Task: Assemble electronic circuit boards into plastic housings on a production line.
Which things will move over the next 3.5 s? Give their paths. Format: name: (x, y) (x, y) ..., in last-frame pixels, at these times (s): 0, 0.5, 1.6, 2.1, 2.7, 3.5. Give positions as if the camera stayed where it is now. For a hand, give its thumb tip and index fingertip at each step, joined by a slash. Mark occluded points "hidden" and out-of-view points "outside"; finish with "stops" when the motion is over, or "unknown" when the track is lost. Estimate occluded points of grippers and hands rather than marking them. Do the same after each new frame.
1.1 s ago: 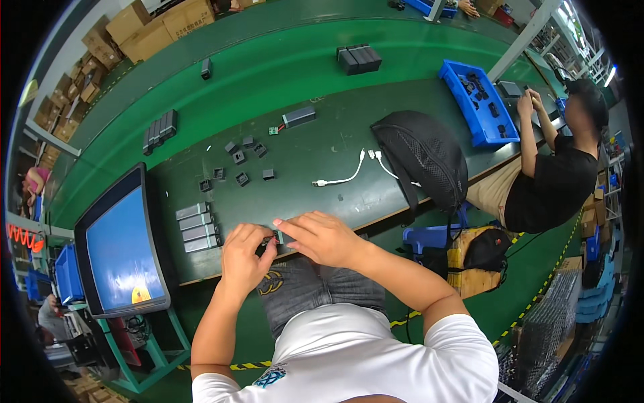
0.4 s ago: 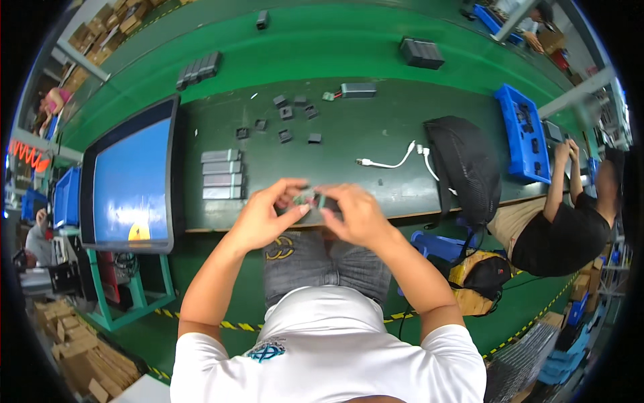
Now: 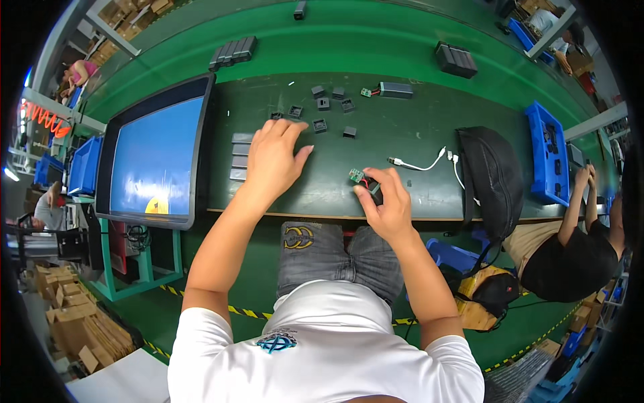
gray battery with green circuit board: (367, 183) (372, 182) (362, 208) (361, 212) (353, 215) (339, 209)
small black plastic housing: (320, 126) (324, 153) (343, 201) (343, 205) (341, 209) (331, 195)
left hand: (309, 148)/(305, 127) (327, 162)/(319, 145) (341, 214)/(347, 191) (340, 216)/(348, 194) (337, 217)/(347, 197) (323, 195)/(328, 186)
right hand: (359, 188)/(369, 170) (362, 187)/(370, 174) (357, 214)/(361, 198) (357, 216)/(360, 203) (351, 222)/(358, 211) (335, 219)/(349, 195)

